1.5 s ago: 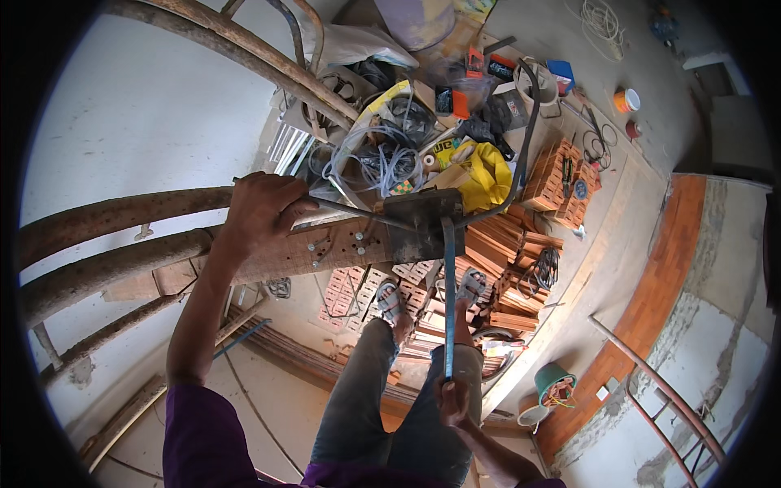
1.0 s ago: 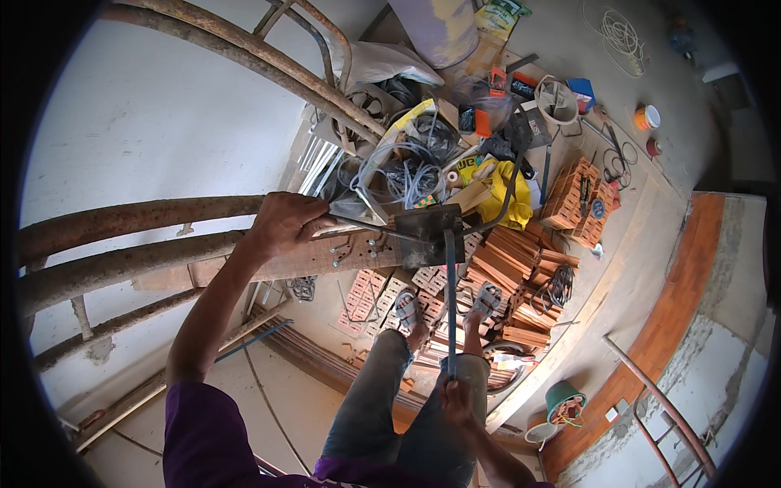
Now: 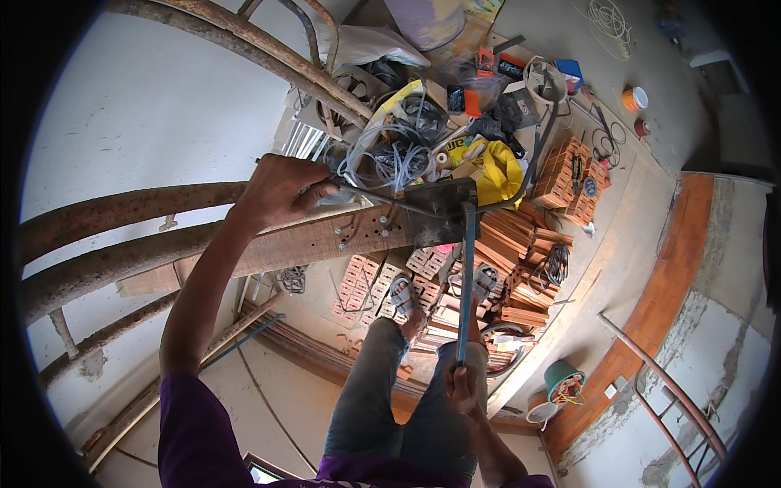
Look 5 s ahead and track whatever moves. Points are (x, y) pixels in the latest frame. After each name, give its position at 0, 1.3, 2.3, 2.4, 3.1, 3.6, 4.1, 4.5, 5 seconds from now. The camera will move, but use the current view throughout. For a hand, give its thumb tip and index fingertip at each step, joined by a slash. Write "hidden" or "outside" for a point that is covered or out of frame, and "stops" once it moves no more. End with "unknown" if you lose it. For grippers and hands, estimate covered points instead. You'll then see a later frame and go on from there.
bent steel rebar rod: (449, 215) (450, 219) (452, 217) (452, 216) (457, 218) (464, 221) stops
blue metal rebar bending lever: (466, 290) (443, 294) (465, 292) (467, 291) (459, 292) (448, 299) (438, 294) (454, 295) (453, 297)
left hand: (332, 190)/(313, 185) (330, 188)/(315, 186) (333, 201)/(316, 200) (332, 203)/(318, 200) (339, 206)/(327, 203) (337, 213)/(327, 208) (341, 208)/(330, 203) (328, 210)/(317, 205) (333, 207)/(326, 204)
right hand: (463, 365)/(451, 382) (430, 372)/(413, 382) (467, 365)/(455, 382) (471, 364)/(460, 382) (447, 368)/(433, 380) (425, 379)/(412, 388) (411, 371)/(398, 380) (451, 370)/(437, 382) (439, 368)/(426, 382)

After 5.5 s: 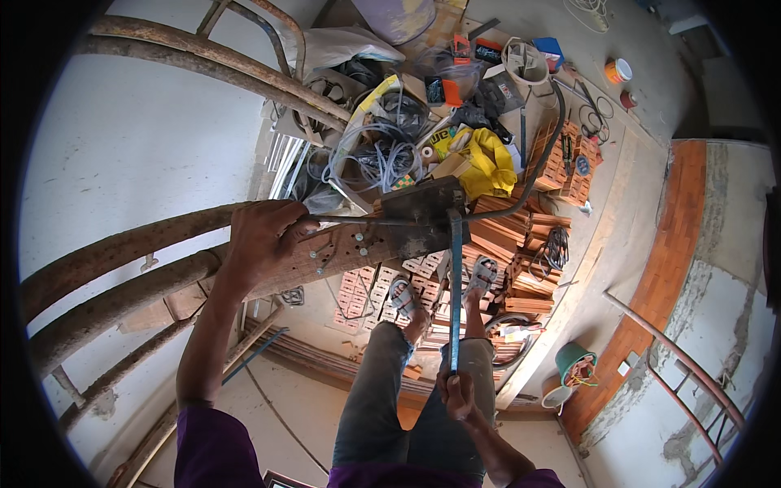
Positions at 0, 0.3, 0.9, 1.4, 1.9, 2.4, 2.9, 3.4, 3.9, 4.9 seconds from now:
bent steel rebar rod: (454, 221) (456, 220) (453, 220) (458, 219) (456, 220) (459, 227) (453, 221) (468, 218) (462, 218) (425, 226)
blue metal rebar bending lever: (456, 296) (444, 298) (444, 297) (451, 297) (441, 297) (427, 302) (482, 327) (578, 240) (551, 119) (558, 65)
left hand: (308, 223)/(301, 220) (304, 222)/(299, 222) (306, 220)/(300, 221) (312, 221)/(299, 220) (309, 222)/(298, 221) (301, 226)/(301, 225) (308, 227)/(297, 224) (301, 236)/(282, 232) (288, 239)/(268, 238) (350, 294)/(344, 293)
right hand: (454, 374)/(445, 390) (431, 377)/(418, 386) (435, 380)/(421, 390) (448, 375)/(435, 385) (426, 378)/(413, 388) (397, 380)/(383, 385) (442, 374)/(430, 383) (520, 315)/(521, 328) (506, 199)/(502, 193) (564, 218)/(536, 207)

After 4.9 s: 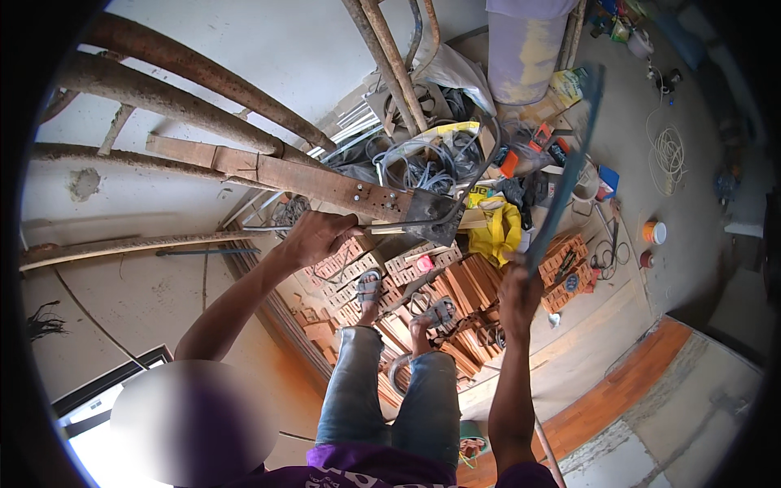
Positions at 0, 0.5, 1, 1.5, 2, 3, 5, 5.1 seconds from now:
bent steel rebar rod: (427, 223) (426, 218) (424, 220) (402, 212) (400, 215) (398, 213) (413, 206) (414, 206)
blue metal rebar bending lever: (569, 178) (486, 266) (471, 279) (461, 284) (473, 282) (448, 291) stops
left hand: (353, 232)/(350, 229) (356, 227)/(353, 219) (348, 226)/(336, 223) (336, 198)/(322, 190) (341, 210)/(331, 204) (345, 203)/(336, 187) (338, 168)/(343, 154) (340, 169)/(340, 157)
right hand: (514, 269)/(503, 258) (521, 326)/(525, 349) (487, 339)/(485, 356) (470, 346)/(468, 363) (487, 340)/(486, 356) (447, 359)/(437, 371) (446, 363)/(439, 378) (445, 366)/(435, 382)

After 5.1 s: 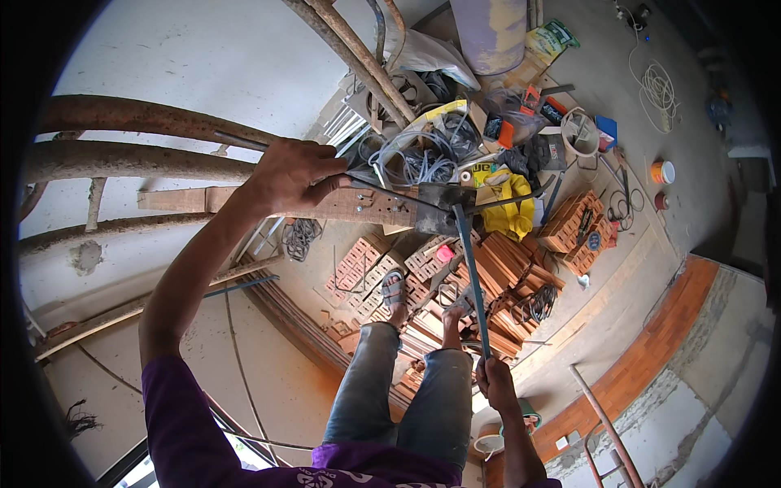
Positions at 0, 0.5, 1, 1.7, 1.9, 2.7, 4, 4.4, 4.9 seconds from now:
blue metal rebar bending lever: (475, 284) (474, 288) (484, 301) (456, 262) (459, 262) (453, 246) (467, 318) (501, 298) (484, 279)
left hand: (337, 182)/(333, 171) (344, 179)/(338, 169) (346, 180)/(340, 173) (348, 179)/(337, 171) (347, 178)/(339, 172) (348, 178)/(341, 169) (352, 180)/(350, 173) (352, 178)/(353, 173) (359, 183)/(349, 178)
right hand: (489, 358)/(482, 376) (479, 359)/(469, 377) (480, 375)/(475, 387) (491, 322)/(501, 342) (494, 323)/(502, 342) (488, 298)/(496, 315) (486, 375)/(493, 381) (518, 365)/(513, 390) (496, 346)/(489, 360)

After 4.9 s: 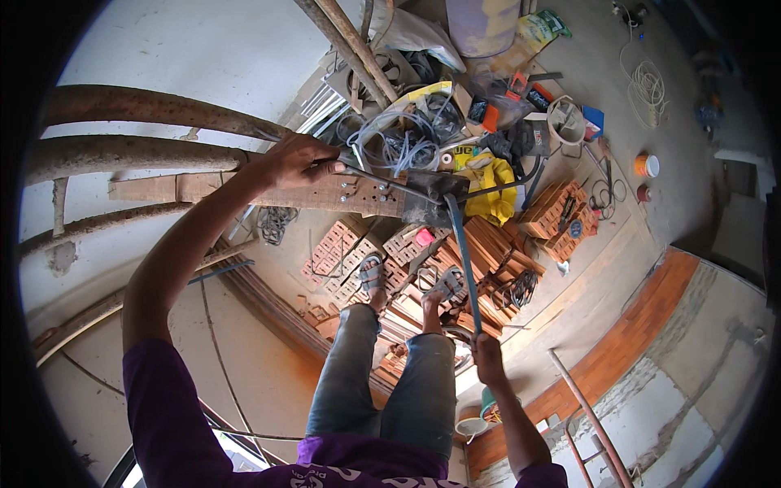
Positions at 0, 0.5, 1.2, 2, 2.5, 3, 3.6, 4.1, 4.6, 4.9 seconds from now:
blue metal rebar bending lever: (467, 267) (448, 277) (436, 284) (432, 276) (425, 285) (419, 277) (452, 280) (441, 279) (432, 280) (428, 281)
right hand: (480, 336)/(473, 349) (442, 345)/(427, 359) (418, 355)/(405, 367) (425, 345)/(409, 354) (401, 351)/(384, 360) (400, 349)/(386, 358) (464, 353)/(453, 369) (435, 352)/(426, 361) (414, 351)/(402, 362) (409, 349)/(393, 362)

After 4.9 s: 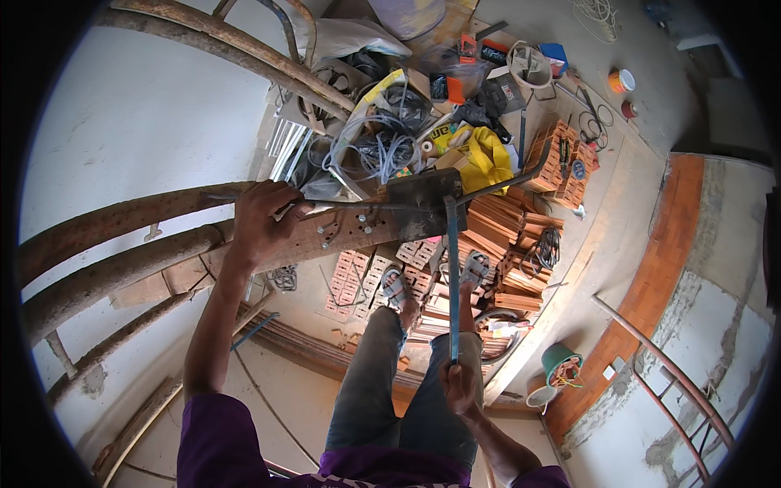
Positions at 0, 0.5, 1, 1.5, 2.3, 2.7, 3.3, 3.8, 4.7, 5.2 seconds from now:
bent steel rebar rod: (398, 207) (402, 205) (403, 207) (399, 212) (400, 204) (403, 205) (393, 207) (403, 203) (388, 204) (416, 202)
blue metal rebar bending lever: (454, 284) (443, 286) (464, 281) (436, 288) (462, 279) (470, 277) (441, 289) (430, 277) (555, 166) (613, 113)
left hand: (308, 204)/(300, 200) (312, 204)/(305, 200) (315, 210)/(302, 207) (312, 214)/(301, 212) (313, 211)/(298, 209) (309, 210)/(297, 207) (307, 213)/(297, 209) (307, 212)/(288, 210) (303, 215)/(289, 210) (299, 191)/(281, 202)
right hand: (457, 362)/(445, 378) (436, 365)/(423, 377) (481, 357)/(471, 376) (426, 367)/(409, 379) (473, 357)/(463, 375) (495, 353)/(485, 375) (431, 366)/(414, 377) (437, 351)/(424, 367) (537, 246)/(534, 243) (554, 166)/(542, 175)

